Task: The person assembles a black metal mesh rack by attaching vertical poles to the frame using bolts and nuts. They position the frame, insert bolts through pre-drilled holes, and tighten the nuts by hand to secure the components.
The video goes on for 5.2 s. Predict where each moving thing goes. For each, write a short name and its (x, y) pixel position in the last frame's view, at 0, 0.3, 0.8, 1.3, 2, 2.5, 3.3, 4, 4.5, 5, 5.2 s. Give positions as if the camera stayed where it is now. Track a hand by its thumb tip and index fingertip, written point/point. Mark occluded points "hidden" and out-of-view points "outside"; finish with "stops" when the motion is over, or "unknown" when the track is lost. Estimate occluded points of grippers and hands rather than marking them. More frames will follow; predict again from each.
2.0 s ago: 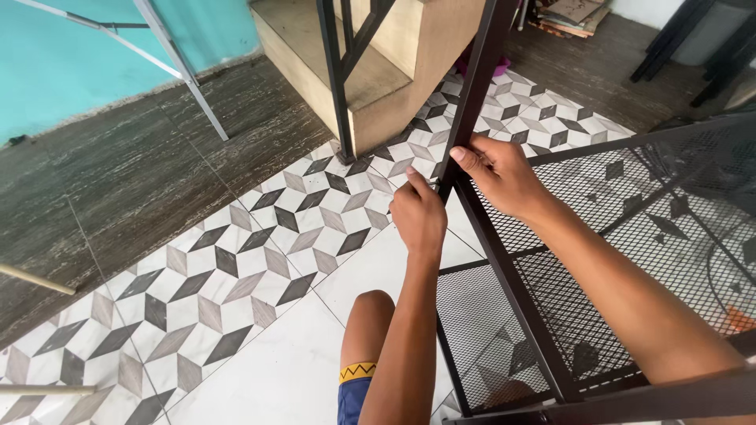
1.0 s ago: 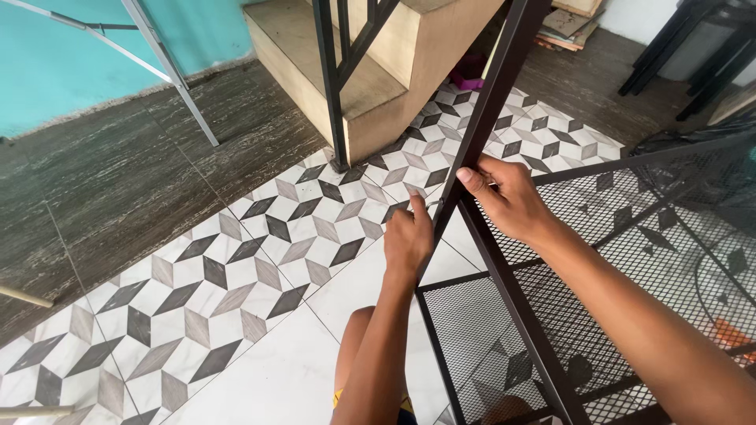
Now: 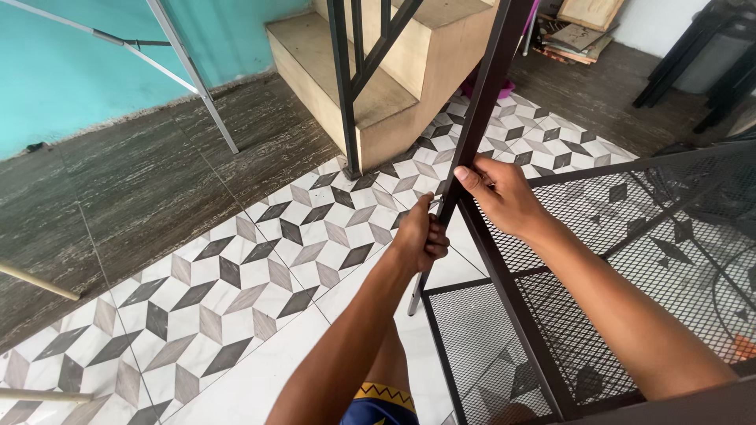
small silver hex key: (435, 198) (432, 200) (429, 204) (429, 203) (431, 203) (423, 182) (429, 200) (436, 212) (431, 211) (432, 207) (432, 204)
left hand: (430, 193)/(426, 221) (429, 198)/(419, 220) (423, 198)/(423, 218) (431, 195)/(418, 217) (433, 197)/(421, 211) (440, 190)/(430, 191) (433, 198)/(429, 199) (451, 228)/(440, 220) (431, 222)/(427, 222) (428, 203)/(432, 212) (423, 192)/(432, 212)

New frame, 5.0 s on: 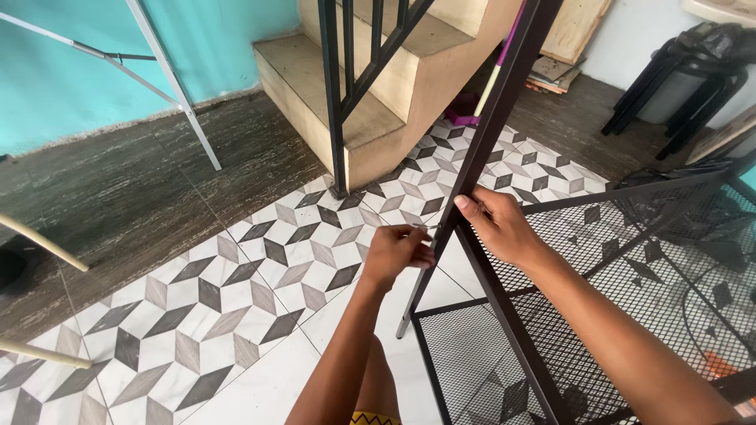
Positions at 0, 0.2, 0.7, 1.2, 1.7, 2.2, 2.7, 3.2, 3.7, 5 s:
small silver hex key: (428, 230) (428, 227) (432, 206) (423, 216) (419, 218) (429, 228) (421, 204) (437, 231) (426, 232) (428, 236)
left hand: (424, 226)/(428, 235) (419, 215)/(428, 235) (436, 214)/(435, 224) (428, 211)/(424, 227) (425, 213)/(423, 228) (429, 213)/(426, 227) (437, 213)/(428, 200) (442, 236)/(439, 230) (427, 237)/(423, 230) (433, 252)/(423, 241)

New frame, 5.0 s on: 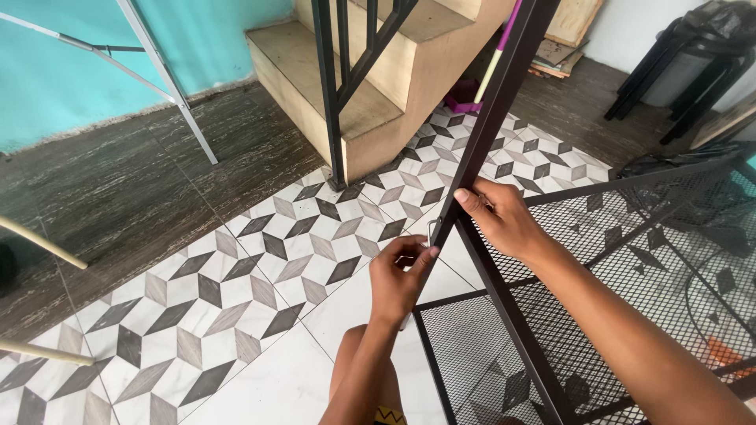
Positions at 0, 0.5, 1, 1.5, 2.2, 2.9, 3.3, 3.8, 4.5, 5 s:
black metal mesh rack: (614, 289) (614, 289) (614, 289) (614, 289) (614, 289) (614, 289) (614, 289) (614, 289) (610, 274) (597, 270)
small silver hex key: (429, 233) (424, 211) (427, 204) (439, 236) (430, 227) (426, 217) (430, 218) (390, 248) (475, 380) (468, 379)
left hand: (435, 249)/(424, 237) (421, 201)/(421, 188) (431, 215)/(418, 184) (448, 255)/(443, 236) (431, 241)/(428, 227) (422, 224)/(422, 216) (430, 225)/(428, 215) (398, 248)/(401, 252) (480, 374)/(491, 382) (472, 372)/(486, 384)
right hand: (458, 192)/(453, 204) (458, 191)/(455, 204) (457, 193)/(453, 203) (459, 189)/(459, 203) (459, 186)/(457, 199) (460, 185)/(457, 201) (459, 186)/(460, 201) (513, 248)/(500, 227) unknown

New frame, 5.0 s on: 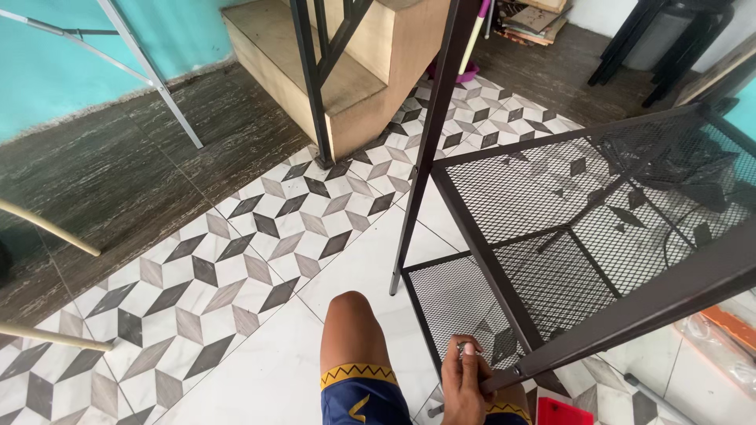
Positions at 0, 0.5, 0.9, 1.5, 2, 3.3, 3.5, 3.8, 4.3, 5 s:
black metal mesh rack: (585, 230) (575, 188) (539, 164) (471, 154) (429, 158) (440, 182) (440, 191) (439, 189) (447, 184) (640, 60)
small silver hex key: (462, 348) (394, 268) (325, 216) (369, 227) (432, 244) (559, 245) (569, 259) (578, 282) (590, 301) (610, 403)
left hand: (465, 341)/(479, 352) (397, 264)/(410, 271) (328, 208)/(338, 212) (291, 209)/(299, 204) (430, 242)/(446, 235) (564, 248)/(580, 248) (577, 262)/(593, 264) (573, 282)/(597, 266) (596, 307)/(598, 296) (613, 417)/(612, 414)

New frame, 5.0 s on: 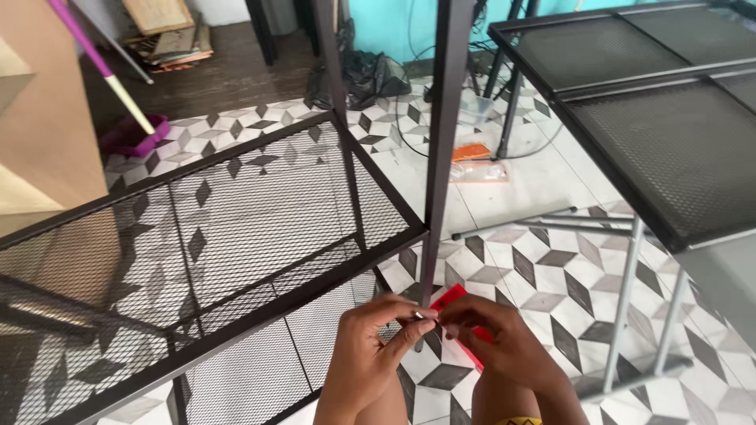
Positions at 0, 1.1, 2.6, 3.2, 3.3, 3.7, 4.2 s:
small silver hex key: (419, 315) (376, 310) hidden hidden hidden hidden hidden
red plastic tray of bolts: (461, 316) (478, 327) outside outside outside stops
left hand: (426, 325)/(427, 318) (382, 293)/(392, 313) unknown
right hand: (455, 332)/(446, 319) (502, 356)/(507, 356) outside outside outside outside outside

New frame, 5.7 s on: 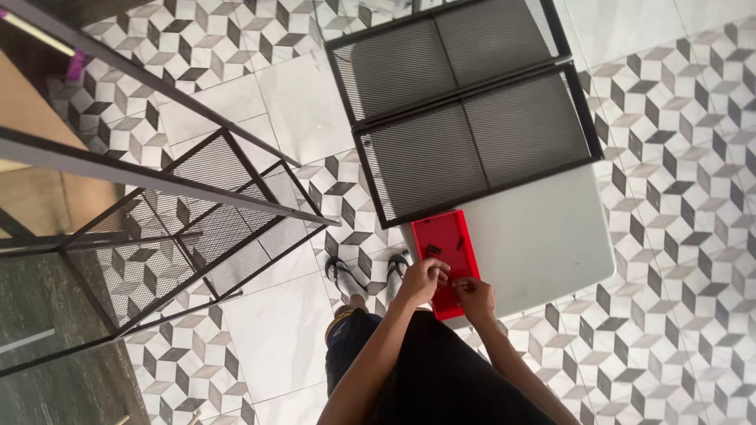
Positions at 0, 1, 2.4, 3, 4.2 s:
black mesh shelf panel: (476, 145) (484, 150) (312, 357) (211, 382) (168, 331)
left hand: (435, 268)/(446, 269) (348, 330)/(354, 320) outside/(297, 389) outside (155, 382)/(185, 370)
right hand: (455, 283)/(453, 280) (507, 192)/(503, 198) (333, 376)/(339, 358) (266, 336)/(267, 290) (250, 282)/(259, 281)

